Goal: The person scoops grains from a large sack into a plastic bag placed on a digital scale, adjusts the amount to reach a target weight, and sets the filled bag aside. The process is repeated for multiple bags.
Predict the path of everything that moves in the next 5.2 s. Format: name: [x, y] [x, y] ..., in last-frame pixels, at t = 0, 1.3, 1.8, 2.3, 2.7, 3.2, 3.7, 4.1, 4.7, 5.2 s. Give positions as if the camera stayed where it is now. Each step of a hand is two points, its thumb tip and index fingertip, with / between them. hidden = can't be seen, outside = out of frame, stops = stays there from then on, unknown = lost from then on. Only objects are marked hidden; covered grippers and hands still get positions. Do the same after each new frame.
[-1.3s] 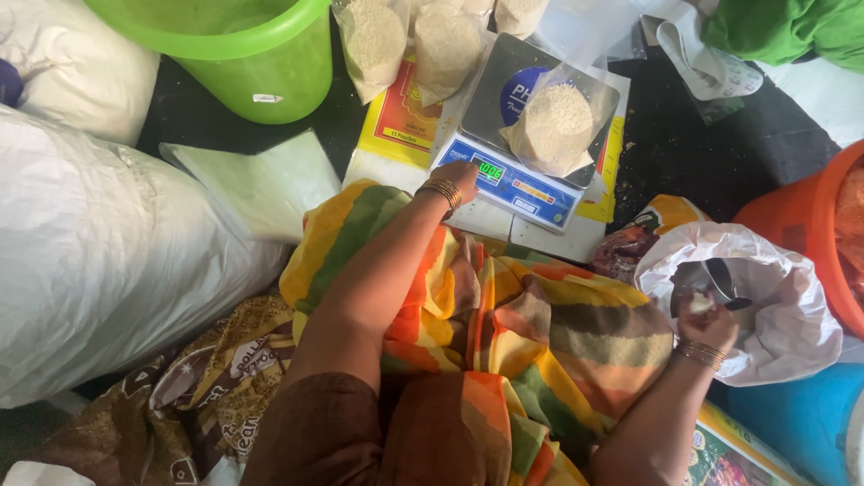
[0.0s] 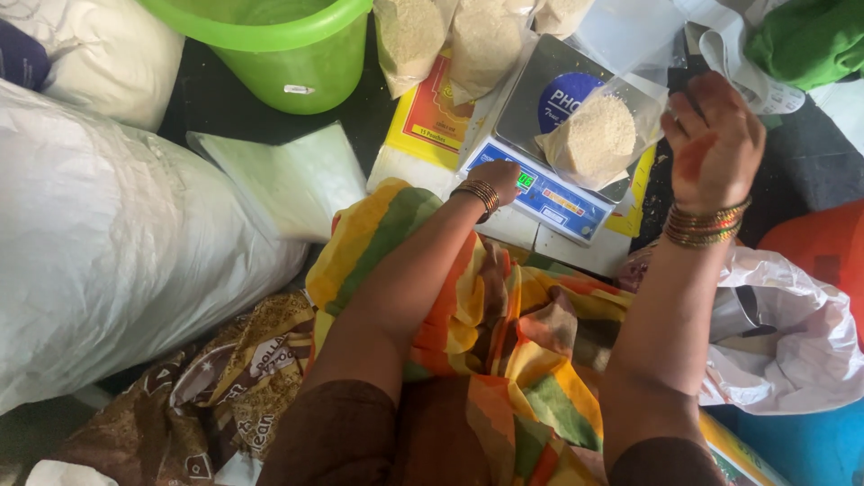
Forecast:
clear plastic bag of grains: [595, 135] [595, 135] [595, 135] [595, 135] [595, 135] [595, 135] [602, 136] [602, 141] [535, 111] [452, 80]
left hand: [519, 192]/[510, 181] [506, 198]/[499, 186] [506, 195]/[502, 185] [514, 195]/[506, 184] [515, 193]/[509, 184] [527, 155]/[536, 114] [589, 113]/[609, 94] [593, 119]/[606, 100] [558, 71]/[571, 66] [448, 39]/[449, 32]
right hand: [730, 105]/[715, 79] [682, 290]/[692, 288] [760, 276]/[763, 272] [690, 112]/[683, 98] [705, 131]/[700, 118] [727, 229]/[745, 210] [622, 195]/[629, 183] [618, 196]/[625, 184] [624, 191]/[628, 179] [618, 191]/[620, 183]

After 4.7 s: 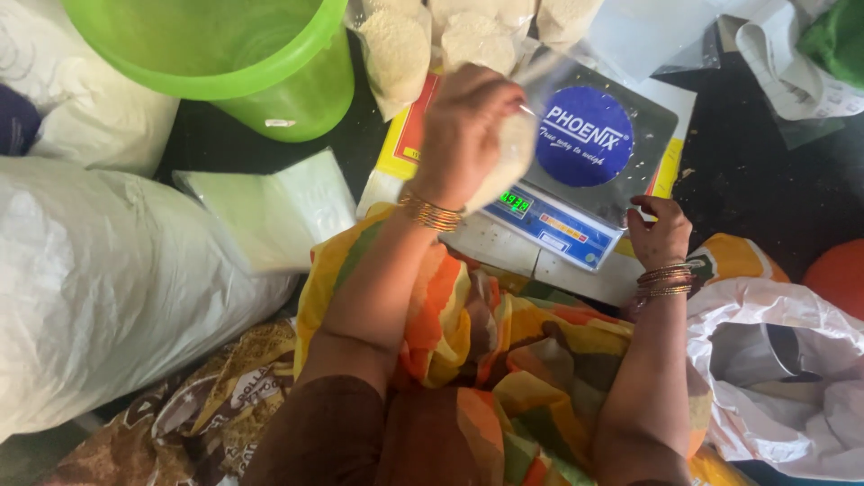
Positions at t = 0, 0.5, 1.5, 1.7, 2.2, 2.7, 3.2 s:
clear plastic bag of grains: [499, 142] [397, 120] [412, 122] [418, 120] [420, 108] [414, 93] [412, 82]
left hand: [506, 105]/[516, 100] [380, 83]/[375, 78] [358, 89]/[354, 79] [370, 116]/[368, 113] [429, 147]/[385, 129] [415, 122]/[359, 111] [393, 105]/[365, 96]

